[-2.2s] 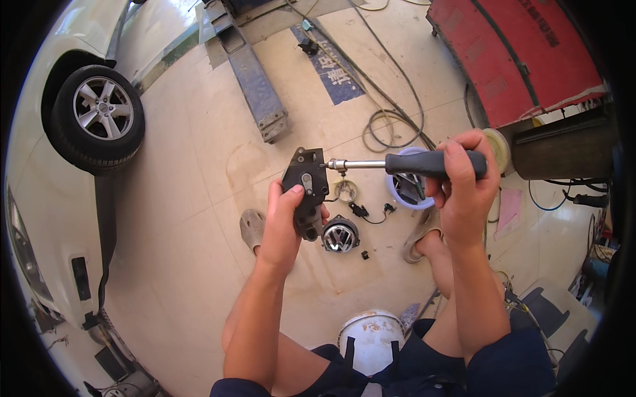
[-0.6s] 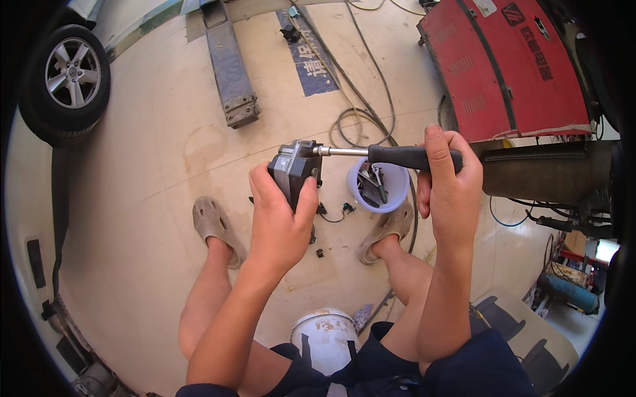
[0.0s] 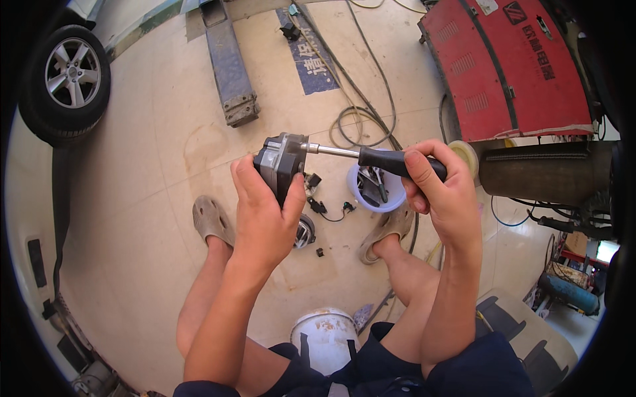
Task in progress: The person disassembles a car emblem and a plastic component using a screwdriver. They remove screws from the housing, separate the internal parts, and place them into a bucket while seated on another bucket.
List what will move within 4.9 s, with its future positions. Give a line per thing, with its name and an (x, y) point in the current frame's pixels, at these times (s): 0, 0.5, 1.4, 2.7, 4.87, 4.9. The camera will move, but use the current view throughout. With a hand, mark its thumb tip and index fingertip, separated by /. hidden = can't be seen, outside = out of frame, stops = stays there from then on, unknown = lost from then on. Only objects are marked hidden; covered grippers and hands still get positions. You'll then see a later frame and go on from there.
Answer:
black-handled screwdriver: (376, 158) (372, 152) (363, 153) (353, 176) (329, 222) (327, 219)
gray gear housing: (270, 167) (266, 166) (260, 163) stops
black plastic cover with lever: (291, 167) (289, 166) (281, 165) (279, 160) (279, 167) (277, 167)
left hand: (298, 181)/(261, 158) (294, 178)/(260, 163) (287, 174)/(253, 160) (281, 172)/(247, 145) (272, 180)/(247, 143) (269, 182)/(246, 145)
right hand: (408, 151)/(402, 160) (407, 147)/(404, 139) (389, 167)/(397, 150) (376, 176)/(369, 178) (324, 213)/(313, 198) (323, 211)/(313, 198)

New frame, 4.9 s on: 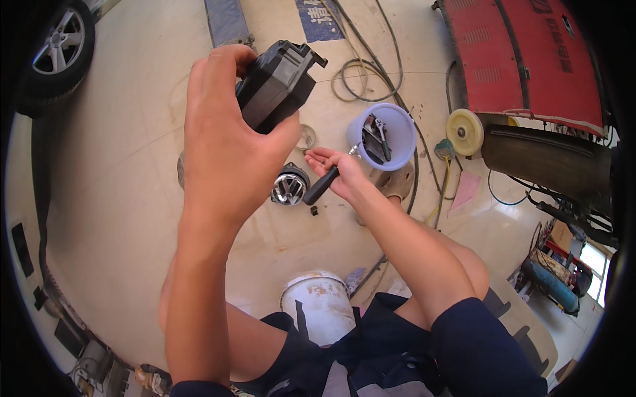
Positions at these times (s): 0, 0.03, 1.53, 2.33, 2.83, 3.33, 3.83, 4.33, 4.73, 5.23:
black-handled screwdriver: (330, 177) (328, 173) (389, 124) (391, 120) (389, 113) (390, 112) (393, 110) (436, 139) (416, 154) (408, 156)
gray gear housing: (266, 85) (264, 86) (283, 110) (275, 98) (274, 98) (278, 94) (293, 93) (260, 97) (271, 101) (254, 93)
black plastic cover with lever: (293, 94) (290, 95) (287, 76) (303, 93) (307, 96) (309, 96) (327, 96) (389, 107) (387, 102) (392, 93)
left hand: (282, 111)/(253, 63) (278, 114)/(250, 65) (250, 66)/(308, 66) (261, 77)/(294, 83) (270, 78)/(295, 82) (283, 77)/(290, 80) (293, 91)/(283, 72) (225, 81)/(261, 64) (228, 78)/(275, 63) (211, 76)/(263, 53)
right hand: (326, 165)/(313, 149) (323, 164)/(312, 149) (357, 87)/(326, 77) (328, 102)/(330, 92) (329, 104)/(331, 94) (326, 110)/(337, 108) (327, 126)/(336, 98) (398, 106)/(378, 96) (411, 88)/(371, 108) (431, 84)/(351, 92)

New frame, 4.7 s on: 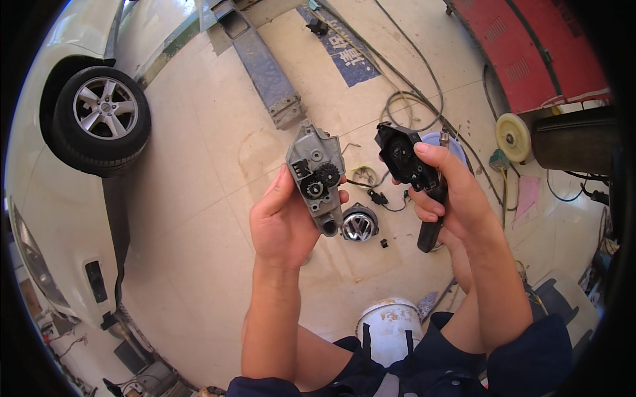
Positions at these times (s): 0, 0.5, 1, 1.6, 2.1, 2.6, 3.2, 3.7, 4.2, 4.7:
black-handled screwdriver: (436, 198) (428, 201) (424, 198) (413, 196) (411, 197) (413, 195) (415, 195) (421, 194) stops
gray gear housing: (317, 177) (304, 172) (310, 173) (313, 172) (313, 173) (316, 170) stops
black plastic cover with lever: (405, 159) (408, 150) (406, 148) (391, 149) (390, 148) (382, 144) (385, 144) (386, 143) (383, 144) (377, 142)
left hand: (281, 166)/(314, 145) (269, 165)/(303, 138) (273, 164)/(307, 142) (273, 165)/(303, 141) (271, 167)/(303, 142) (278, 164)/(310, 142) (278, 161)/(302, 142) unknown
right hand: (421, 143)/(396, 165) (439, 133)/(376, 156) (433, 131)/(384, 144) (416, 134)/(389, 154) (416, 135)/(386, 152) (414, 139)/(374, 151) (420, 139)/(373, 149) (427, 140)/(367, 145) (419, 143)/(383, 127) (414, 144)/(391, 119)

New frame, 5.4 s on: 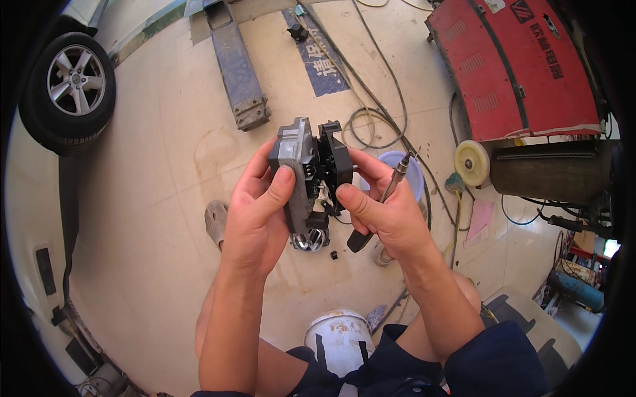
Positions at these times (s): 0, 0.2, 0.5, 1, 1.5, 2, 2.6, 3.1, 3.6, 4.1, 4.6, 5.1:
black-handled screwdriver: (384, 200) (383, 201) (384, 200) (383, 199) (389, 186) (391, 191) (402, 184) (380, 198) (374, 202) (387, 191) (389, 197) (382, 197)
gray gear housing: (295, 173) (304, 174) (310, 176) (310, 179) (308, 169) (318, 181) (306, 179) (308, 181) (298, 184) (293, 184) (310, 198) (314, 197)
black plastic cover with lever: (335, 167) (336, 170) (337, 172) (336, 174) (334, 171) (343, 188) (329, 182) (331, 180) (322, 177) (323, 184) (336, 210) (342, 198)
left hand: (287, 166)/(287, 136) (305, 175)/(290, 135) (315, 177)/(293, 136) (320, 182)/(295, 139) (321, 180)/(310, 148) (353, 209)/(326, 159) (338, 204)/(298, 162) (341, 204)/(301, 166) (330, 184)/(305, 158) (314, 186)/(287, 160) (315, 188)/(315, 173) (319, 181)/(317, 172)
right hand: (340, 187)/(336, 152) (340, 188)/(336, 154) (338, 190)/(337, 154) (334, 197)/(336, 160) (325, 200)/(343, 163) (372, 150)/(343, 149) (351, 172)/(358, 179) (342, 192)/(344, 190) (336, 200)/(337, 200) (359, 156)/(343, 160) (349, 183)/(333, 173) (328, 216)/(324, 184)

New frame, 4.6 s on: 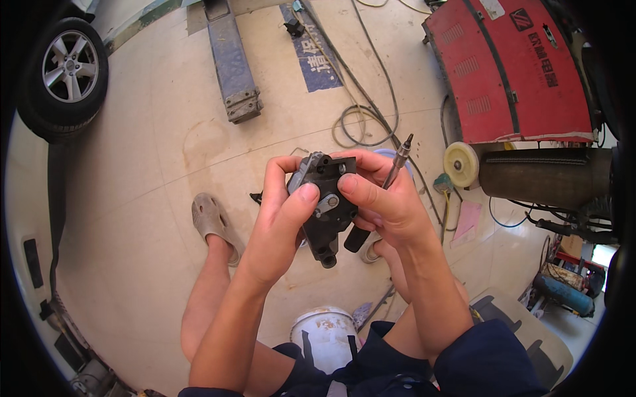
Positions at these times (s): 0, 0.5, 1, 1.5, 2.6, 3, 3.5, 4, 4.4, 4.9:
black-handled screwdriver: (384, 191) (376, 190) (372, 196) (363, 199) (371, 185) (369, 196) (367, 198) (372, 203) (372, 201) (377, 200)
gray gear housing: (303, 189) (307, 188) (305, 192) (303, 211) (294, 171) (298, 172) (298, 172) (306, 169) (304, 168) (290, 172)
black plastic cover with lever: (329, 201) (336, 190) (334, 192) (327, 195) (319, 165) (327, 164) (324, 165) (337, 165) stops
left hand: (310, 178)/(309, 165) (314, 171)/(310, 163) (315, 169)/(314, 166) (308, 160)/(319, 171) (333, 189)/(289, 146) (330, 186)/(287, 132) (322, 179)/(291, 139) (342, 194)/(300, 135) (342, 194)/(294, 129) (337, 192)/(285, 128)
right hand: (345, 174)/(327, 165) (323, 207)/(318, 175) (328, 201)/(321, 182) (325, 186)/(326, 202) (340, 144)/(345, 161) (344, 158)/(344, 184) (342, 161)/(345, 187) (352, 162)/(351, 188) (352, 160)/(350, 186) (355, 160)/(349, 180)

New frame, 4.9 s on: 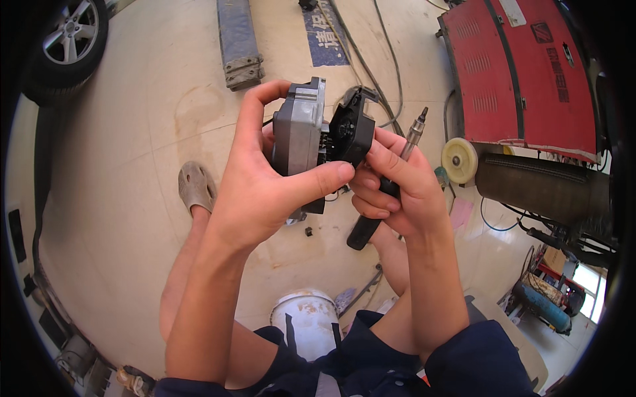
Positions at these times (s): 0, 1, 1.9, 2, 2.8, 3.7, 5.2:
black-handled screwdriver: (393, 181) (399, 166) (418, 173) (419, 173) (397, 165) (400, 162) (395, 164)
gray gear housing: (299, 137) (302, 137) (287, 155) (286, 155) (291, 160) (285, 161) (279, 165)
black plastic cover with lever: (351, 131) (350, 132) (320, 143) (320, 143) (324, 157) (318, 156) (315, 162)
left hand: (354, 165)/(297, 88) (356, 171)/(300, 89) (271, 167)/(318, 125) (271, 167)/(318, 126) (293, 174)/(328, 129) (255, 132)/(318, 120) (276, 113)/(323, 118)
right hand: (373, 133)/(363, 155) (355, 147)/(346, 141) (350, 164)/(358, 147) (350, 164)/(359, 148) (350, 147)/(340, 127) (351, 149)/(353, 108) (342, 160)/(342, 107)

